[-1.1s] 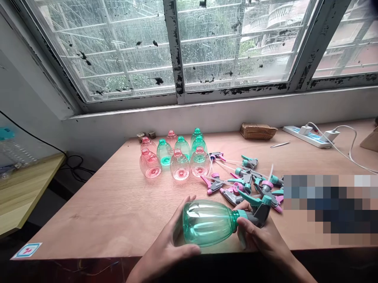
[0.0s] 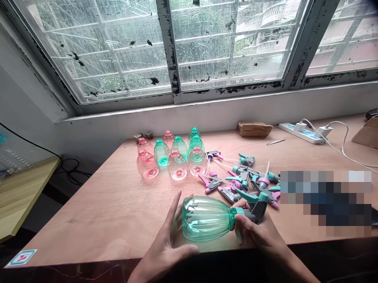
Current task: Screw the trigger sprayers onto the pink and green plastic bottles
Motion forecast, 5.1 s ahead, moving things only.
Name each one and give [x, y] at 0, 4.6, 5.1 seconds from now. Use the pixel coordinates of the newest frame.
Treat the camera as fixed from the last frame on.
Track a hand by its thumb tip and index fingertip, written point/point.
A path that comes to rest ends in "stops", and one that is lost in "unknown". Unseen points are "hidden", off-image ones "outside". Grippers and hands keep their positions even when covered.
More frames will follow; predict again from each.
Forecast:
green spray bottle with teal and grey trigger: [211, 219] [272, 144] [272, 144]
right hand: [233, 215]/[234, 216] [266, 210]/[265, 201] [264, 210]/[262, 203]

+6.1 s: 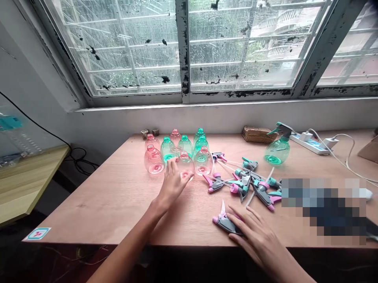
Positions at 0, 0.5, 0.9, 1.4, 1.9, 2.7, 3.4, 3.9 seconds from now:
pink plastic bottle: [185, 166] [198, 197] [202, 204] [202, 205] [204, 208] [206, 213] [207, 211] [209, 212]
pink and grey trigger sprayer: [227, 223] [339, 176] [297, 181] [306, 184] [247, 202] [254, 216] [255, 215] [257, 216]
left hand: [192, 173]/[181, 157] [202, 216]/[189, 187] [195, 221]/[192, 191] [192, 216]/[190, 188] [188, 210]/[190, 189] [203, 220]/[194, 190] [205, 227]/[190, 188] [205, 231]/[191, 188]
right hand: [233, 235]/[224, 215] [359, 186]/[329, 160] [293, 183]/[287, 182] [299, 187]/[291, 185] [238, 207]/[235, 197] [232, 217]/[232, 214] stops

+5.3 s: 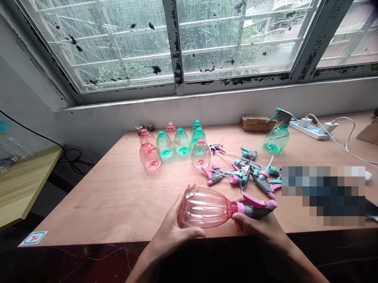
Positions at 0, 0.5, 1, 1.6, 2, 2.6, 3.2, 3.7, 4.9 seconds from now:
left hand: [206, 235]/[191, 184] [205, 232]/[187, 182] [204, 227]/[186, 181] [204, 232]/[184, 181] [207, 232]/[186, 181] [204, 231]/[187, 182] [199, 225]/[187, 183] [200, 229]/[187, 184] [203, 234]/[190, 185]
right hand: [232, 212]/[232, 211] [233, 212]/[233, 210] [235, 210]/[233, 210] [234, 212]/[234, 212] [235, 210]/[234, 213] [233, 212]/[237, 221] [234, 211]/[235, 213] [232, 212]/[233, 213] [234, 212]/[236, 215]

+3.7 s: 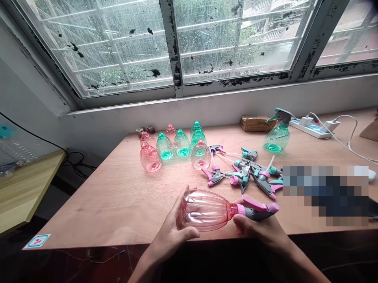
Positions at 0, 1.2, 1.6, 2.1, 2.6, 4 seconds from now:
left hand: [199, 231]/[187, 186] [203, 237]/[190, 187] [202, 231]/[191, 187] [203, 237]/[190, 186] [205, 244]/[191, 187] [203, 238]/[188, 185]

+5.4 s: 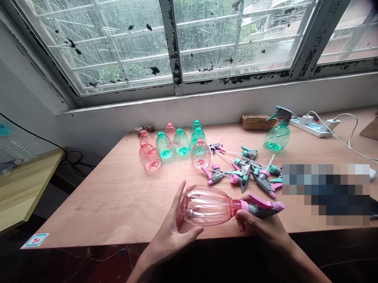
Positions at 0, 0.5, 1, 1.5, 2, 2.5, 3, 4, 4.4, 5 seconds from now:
right hand: [237, 208]/[235, 207] [238, 208]/[234, 205] [236, 209]/[236, 210] [236, 209]/[237, 210] [237, 208]/[238, 212] [236, 208]/[240, 216] [234, 210]/[238, 213] [234, 216]/[238, 213] [234, 214]/[240, 215] [232, 216]/[237, 214]

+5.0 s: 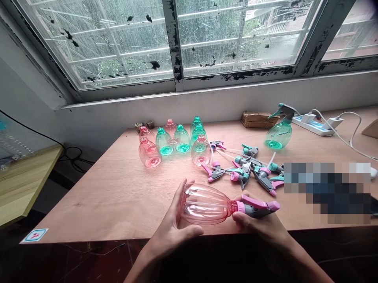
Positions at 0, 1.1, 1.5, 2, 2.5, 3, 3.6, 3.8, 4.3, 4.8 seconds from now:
right hand: [232, 214]/[237, 211] [234, 209]/[239, 213] [233, 207]/[239, 215] [233, 208]/[240, 213] [233, 208]/[240, 213] [235, 205]/[242, 218] [236, 205]/[237, 209] [235, 206]/[238, 210] [233, 210]/[236, 221] [235, 208]/[235, 220]

